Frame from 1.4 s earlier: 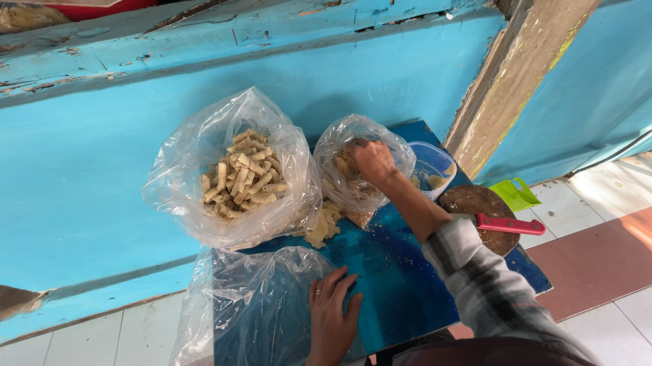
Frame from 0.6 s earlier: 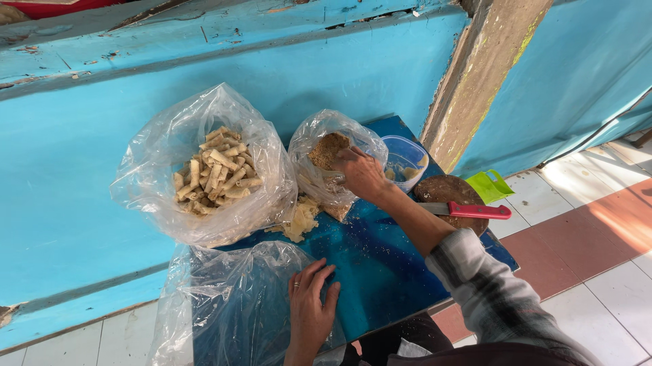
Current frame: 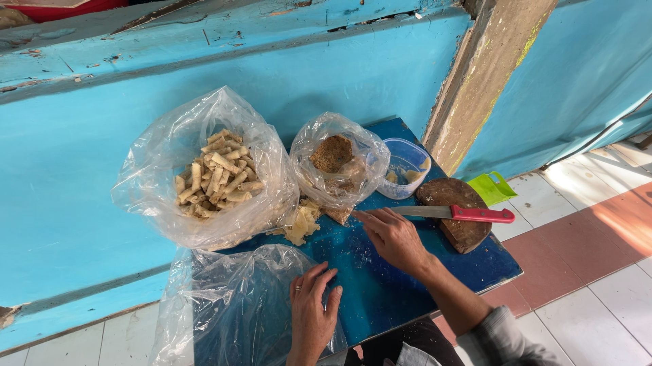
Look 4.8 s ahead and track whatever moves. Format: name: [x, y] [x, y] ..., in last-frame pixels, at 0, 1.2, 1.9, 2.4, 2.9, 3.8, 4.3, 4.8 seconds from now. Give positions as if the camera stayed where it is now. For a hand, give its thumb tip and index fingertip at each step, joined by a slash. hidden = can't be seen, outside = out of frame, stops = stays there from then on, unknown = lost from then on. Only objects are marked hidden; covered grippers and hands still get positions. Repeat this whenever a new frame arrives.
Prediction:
left hand: [339, 285]/[334, 272] [394, 269]/[375, 248] [380, 250]/[373, 238] [377, 251]/[371, 241] [386, 249]/[379, 238] [201, 123]/[259, 117] [213, 171]/[256, 151] [204, 197]/[254, 167]
right hand: [366, 227]/[354, 210] [397, 235]/[389, 217] [398, 235]/[393, 217] [395, 236]/[389, 215] [396, 238]/[389, 217] [393, 230]/[379, 210] [396, 251]/[384, 231] [391, 260]/[380, 239]

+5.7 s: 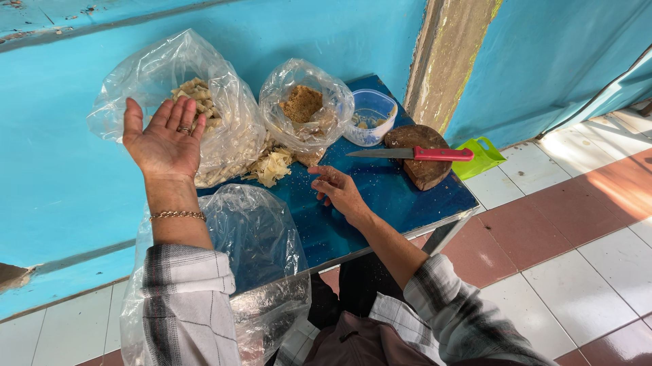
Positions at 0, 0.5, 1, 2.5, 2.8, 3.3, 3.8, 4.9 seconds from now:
stack of round pastry wrappers: hidden hidden hidden [309, 253] [309, 262] [312, 275] [322, 286] [329, 313]
left hand: [115, 79]/[173, 84] [136, 81]/[180, 89] [118, 85]/[182, 88] [307, 279]/[307, 271] [308, 288]/[309, 282] [308, 296]/[306, 288] [319, 306]/[316, 297] [323, 320]/[321, 311]
right hand: [304, 174]/[300, 161] [304, 175]/[300, 162] [309, 171]/[303, 162] [319, 281]/[318, 269] [322, 288]/[319, 278] [325, 297]/[325, 290] [330, 297]/[332, 288] [339, 303]/[342, 294]

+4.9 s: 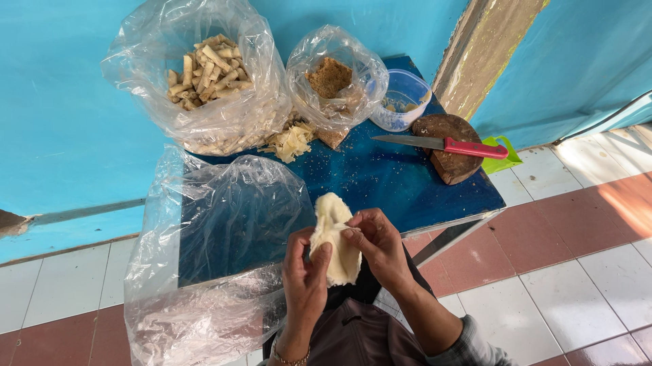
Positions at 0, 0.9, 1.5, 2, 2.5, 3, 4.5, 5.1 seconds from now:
stack of round pastry wrappers: [334, 240] [328, 253] [290, 244] [262, 249] [313, 249] [317, 264] [296, 280] [259, 287]
thin round pastry wrapper: hidden hidden [348, 229] [358, 227] [362, 233] stops
thin round pastry wrapper: hidden hidden hidden hidden hidden hidden [349, 266] [398, 220]
left hand: [326, 245]/[324, 236] [318, 264]/[315, 258] [265, 262]/[262, 257] [244, 267]/[242, 268] [304, 270]/[300, 260] [305, 270]/[311, 265] [279, 292]/[275, 277] [242, 284]/[234, 269]
right hand: [347, 230]/[351, 222] [335, 252]/[348, 231] [363, 206]/[365, 200] [370, 207]/[378, 201] [326, 268]/[326, 253] [325, 273]/[325, 260] [368, 243]/[364, 243] [393, 216]/[390, 206]

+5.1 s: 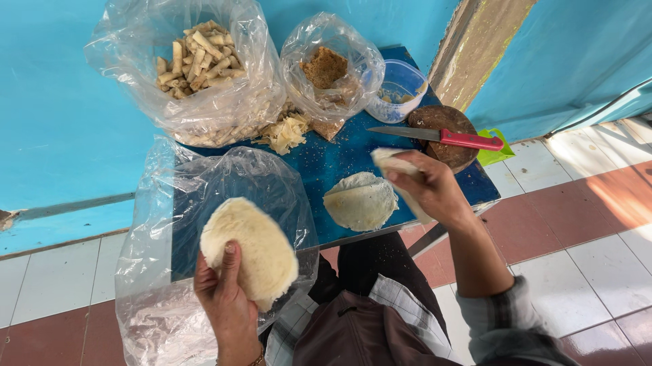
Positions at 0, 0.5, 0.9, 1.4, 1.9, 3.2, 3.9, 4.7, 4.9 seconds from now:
stack of round pastry wrappers: [250, 250] [257, 251] [259, 253] [254, 257] [267, 256] [309, 247] [315, 254] [326, 266] [326, 268]
thin round pastry wrapper: [400, 178] [361, 209] [357, 202] [356, 208] [350, 203] [346, 214] stops
left hand: [231, 246]/[222, 231] [239, 248]/[232, 232] [244, 250]/[236, 235] [237, 252]/[230, 236] [253, 251]/[249, 235] [291, 265]/[296, 244] [306, 263]/[312, 257] [317, 269]/[321, 271] [316, 271]/[324, 272]
right hand: [395, 174]/[392, 165] [356, 184]/[354, 177] [350, 184]/[355, 168] [351, 193]/[349, 182] [359, 184]/[363, 166] [319, 275]/[318, 248] [320, 296]/[327, 267] [339, 270]/[339, 267] [332, 285]/[337, 278]

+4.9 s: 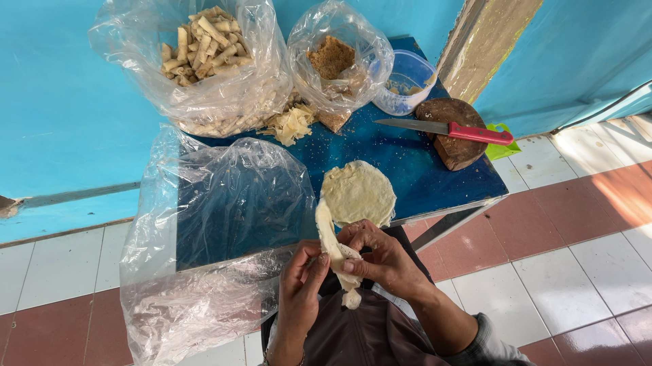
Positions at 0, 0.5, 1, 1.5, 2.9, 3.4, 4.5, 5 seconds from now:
stack of round pastry wrappers: [336, 251] [334, 255] [336, 260] [336, 264] [272, 249] [281, 256] [296, 262] [321, 250]
left hand: [326, 253]/[334, 255] [338, 264]/[329, 261] [330, 265]/[320, 253] [325, 257]/[318, 242] [247, 251]/[236, 243] [258, 253]/[249, 243] [277, 248]/[267, 235] [299, 245]/[300, 237]
right hand: [342, 269]/[347, 261] [344, 267]/[348, 251] [345, 259]/[350, 250] [353, 243]/[359, 238] [362, 176]/[371, 168] [369, 183]/[378, 164] [351, 234]/[351, 225] [325, 252]/[326, 240]

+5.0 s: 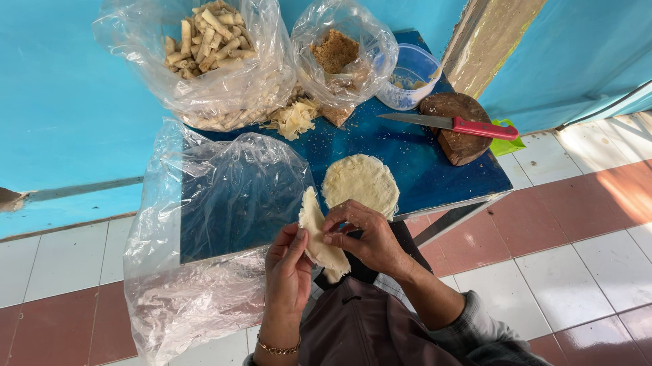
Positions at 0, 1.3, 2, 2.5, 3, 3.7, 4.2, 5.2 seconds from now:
stack of round pastry wrappers: [321, 238] [325, 231] [331, 236] [341, 237] [344, 228] [348, 231] [351, 252] [269, 227]
left hand: [298, 232]/[300, 225] [326, 244]/[326, 237] [341, 250]/[331, 249] [332, 227]/[336, 229] [319, 236]/[321, 229] [315, 241]/[320, 230] [325, 244]/[326, 230] [225, 242]/[221, 240]
right hand: [325, 239]/[326, 227] [342, 244]/[346, 236] [348, 239]/[348, 229] [362, 236]/[365, 229] [368, 218]/[370, 213] [366, 221]/[372, 213] [355, 233]/[360, 228] [382, 147]/[387, 149]

